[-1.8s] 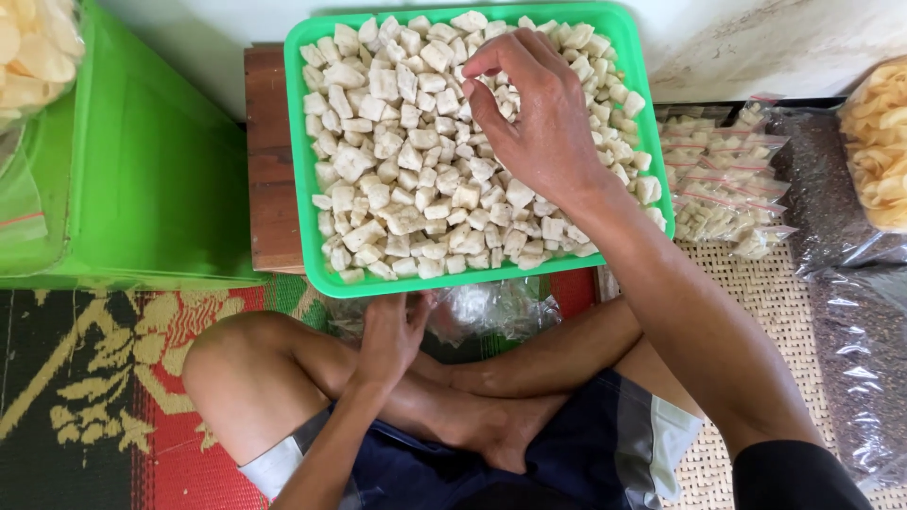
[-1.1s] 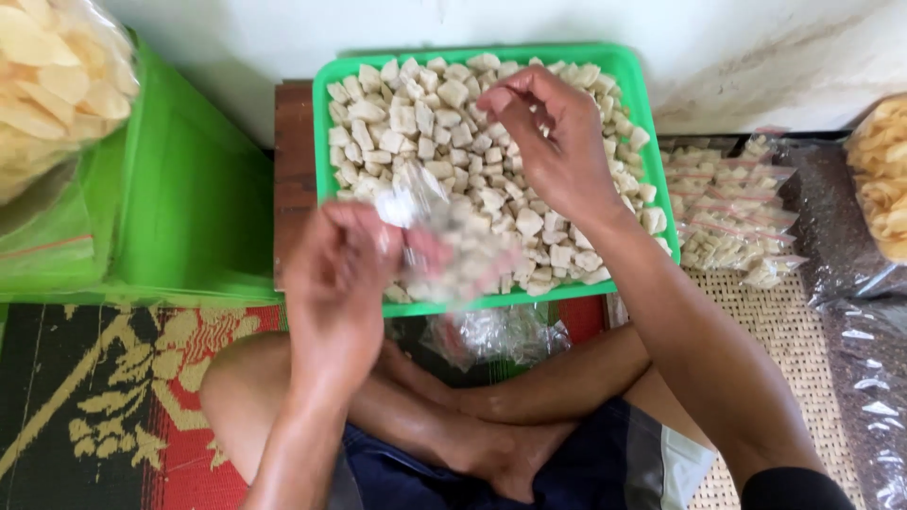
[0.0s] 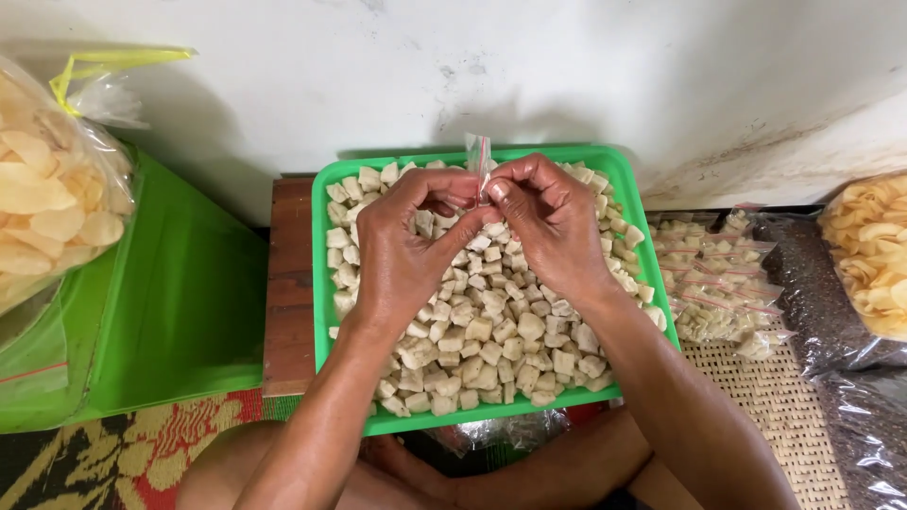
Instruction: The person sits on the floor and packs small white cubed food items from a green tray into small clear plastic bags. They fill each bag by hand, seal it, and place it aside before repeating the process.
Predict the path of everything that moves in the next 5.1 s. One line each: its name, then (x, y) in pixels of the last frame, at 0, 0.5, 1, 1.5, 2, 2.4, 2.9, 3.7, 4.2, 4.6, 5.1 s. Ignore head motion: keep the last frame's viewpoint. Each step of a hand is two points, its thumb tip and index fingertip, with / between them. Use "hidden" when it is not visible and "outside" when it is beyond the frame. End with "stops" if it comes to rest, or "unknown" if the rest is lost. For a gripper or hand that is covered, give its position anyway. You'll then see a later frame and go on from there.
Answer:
small clear zip bag with red seal: (478, 173) (487, 179) (486, 182) (484, 180) (482, 201) (472, 204) (461, 223) (463, 225) (476, 236) (474, 227) (455, 215)
left hand: (500, 212)/(479, 178) (479, 197)/(484, 181) (479, 194)/(484, 182) (481, 202)/(481, 197) (457, 211)/(459, 202) (475, 230)/(488, 198) (473, 246)/(479, 175) (469, 255)/(481, 183) (472, 259)/(492, 192) (492, 247)/(492, 173) (469, 236)/(466, 178)
right hand: (496, 184)/(493, 188) (489, 193)/(492, 190) (483, 196)/(486, 193) (482, 202)/(492, 197) (510, 197)/(514, 200) (493, 205)/(478, 200) (487, 228)/(463, 217) (475, 246)/(453, 227) (449, 282)/(441, 264) (448, 271)/(428, 199) (469, 263)/(436, 232)

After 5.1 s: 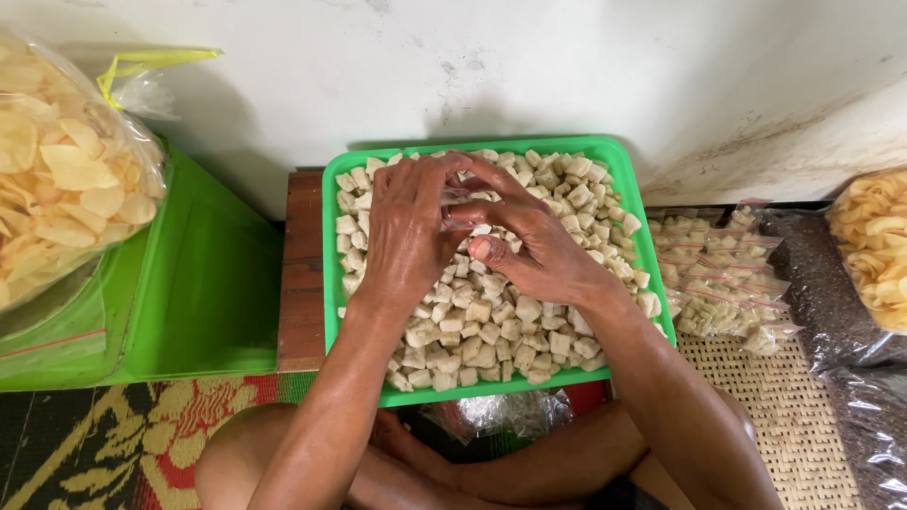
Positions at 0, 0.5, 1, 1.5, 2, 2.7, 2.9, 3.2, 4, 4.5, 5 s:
small clear zip bag with red seal: (456, 201) (434, 198) (439, 200) (443, 199) (431, 193) (438, 191) (432, 188) (430, 193) (432, 192) (435, 183) (449, 200)
small white food cube: hidden hidden (490, 170) (445, 206) hidden hidden hidden hidden hidden hidden hidden
small white food cube: hidden hidden hidden hidden hidden (477, 139) (471, 139) (423, 180) hidden hidden hidden
left hand: (471, 224)/(467, 166) (461, 194)/(443, 155) (477, 202)/(455, 157) (479, 202)/(461, 154) (465, 190)/(441, 142) (466, 192)/(442, 144) (464, 190)/(434, 140) (467, 196)/(432, 140) (466, 195)/(440, 137) (474, 196)/(432, 134) (495, 221)/(457, 133)
right hand: (467, 243)/(438, 216) (493, 220)/(486, 196) (492, 178)/(497, 168) (479, 181)/(473, 171) (519, 166)/(502, 143) (481, 147)/(488, 138) (476, 152)/(491, 132) (435, 180)/(443, 171) (424, 214)/(428, 203) (447, 180)/(453, 194) (460, 193)/(453, 191)

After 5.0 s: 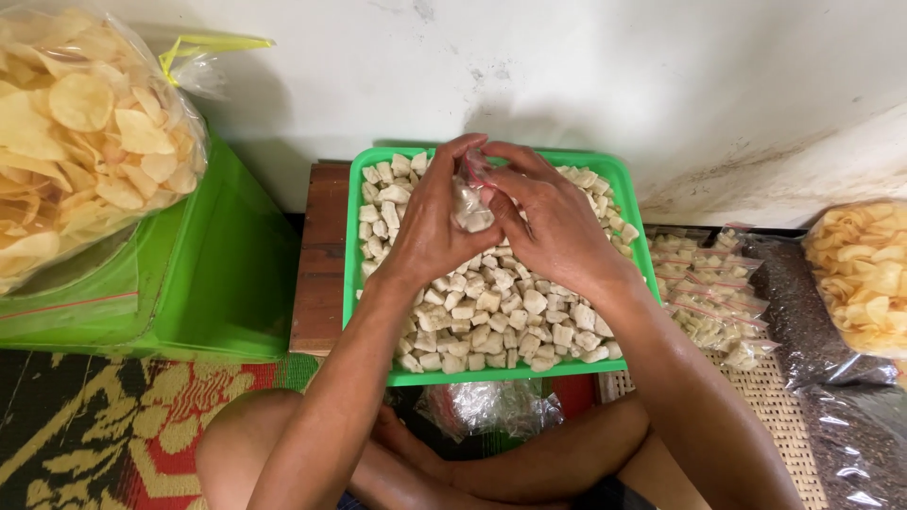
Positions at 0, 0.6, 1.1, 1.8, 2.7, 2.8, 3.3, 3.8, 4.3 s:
small clear zip bag with red seal: (472, 195) (480, 189) (489, 192) (475, 180) (469, 197) (469, 203) (484, 197) (485, 181) (476, 182)
small white food cube: hidden hidden hidden (502, 275) (469, 202) hidden hidden hidden hidden
left hand: (512, 219)/(484, 136) (486, 172)/(487, 182) (509, 215)/(495, 148) (487, 199)/(473, 157) (501, 208)/(491, 166) (503, 216)/(493, 172) (480, 179)/(487, 181) (510, 212)/(473, 133) (488, 200)/(464, 149)
right hand: (485, 189)/(476, 187) (502, 212)/(480, 216) (483, 215)/(483, 205) (507, 285)/(506, 275) (471, 211)/(472, 195) (484, 197)/(481, 194) (510, 208)/(507, 208) (501, 185)/(502, 186) (522, 198)/(515, 177)

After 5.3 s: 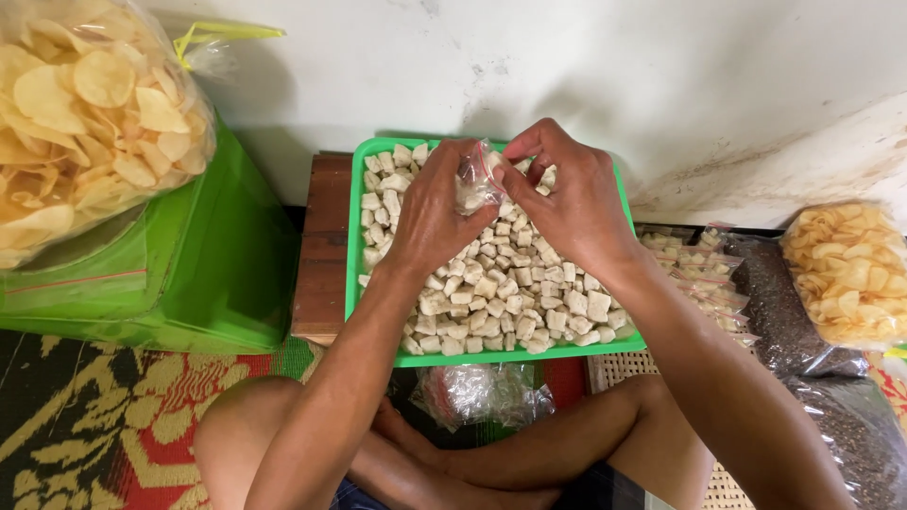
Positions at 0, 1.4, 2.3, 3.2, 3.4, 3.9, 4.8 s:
small clear zip bag with red seal: (476, 178) (473, 178) (452, 162) (468, 178) (468, 175) (474, 163) (478, 171)
left hand: (498, 199)/(481, 149) (497, 193)/(476, 132) (462, 177)/(421, 112) (488, 187)/(477, 144) (489, 188)/(479, 143) (494, 190)/(469, 133) (511, 200)/(469, 133)
right hand: (505, 169)/(512, 157) (500, 177)/(479, 178) (485, 223)/(478, 209) (493, 172)/(487, 159) (487, 164)/(473, 166) (496, 155)/(491, 157) (509, 146)/(499, 146)

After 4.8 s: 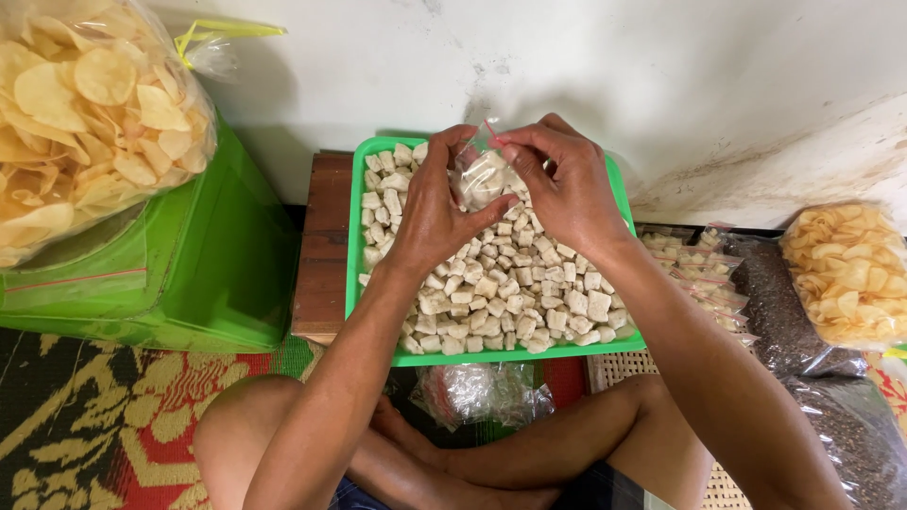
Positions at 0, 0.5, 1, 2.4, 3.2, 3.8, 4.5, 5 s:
small white food cube: hidden hidden hidden (524, 141) (495, 158) hidden hidden hidden
left hand: (513, 199)/(472, 132) (511, 198)/(476, 134) (510, 199)/(482, 133) (484, 178)/(473, 148) (486, 181)/(480, 152) (485, 189)/(481, 146) (499, 194)/(482, 146) (505, 200)/(489, 142)
right hand: (511, 145)/(501, 146) (499, 161)/(498, 162) (497, 166)/(481, 165) (533, 148)/(542, 136) (504, 162)/(511, 151) (477, 190)/(472, 157) (491, 167)/(475, 162) (498, 166)/(483, 163)

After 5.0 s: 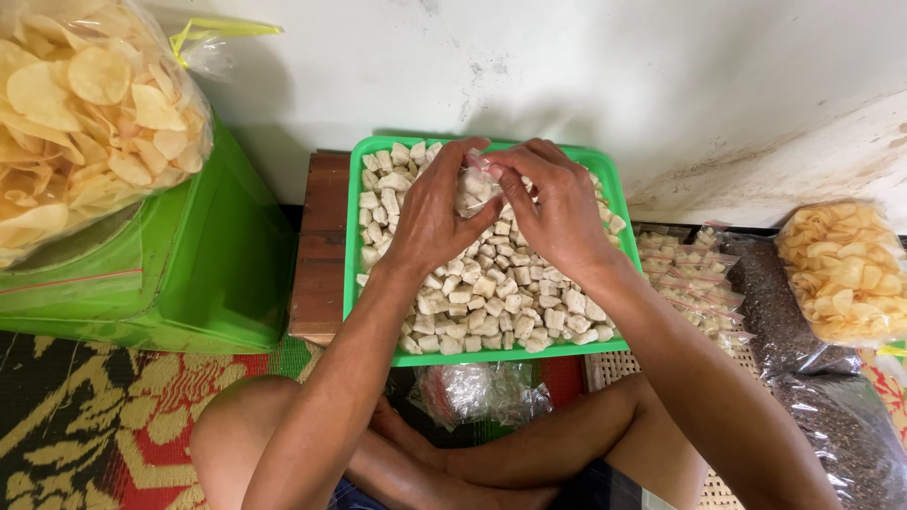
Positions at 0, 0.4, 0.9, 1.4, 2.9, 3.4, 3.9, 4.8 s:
small clear zip bag with red seal: (478, 183) (479, 184) (490, 188) (482, 188) (471, 160) (476, 159) (476, 162) (478, 175)
left hand: (502, 199)/(486, 141) (506, 199)/(489, 137) (490, 163)/(484, 168) (480, 154)/(479, 165) (480, 182)/(463, 152) (486, 183)/(470, 156) (480, 185)/(468, 150) (488, 195)/(482, 157)
right hand: (495, 165)/(480, 162) (491, 170)/(480, 164) (503, 161)/(490, 158) (495, 181)/(493, 184) (512, 234)/(505, 227) (504, 242)/(502, 233) (502, 241)/(505, 230) (499, 159)/(503, 153)

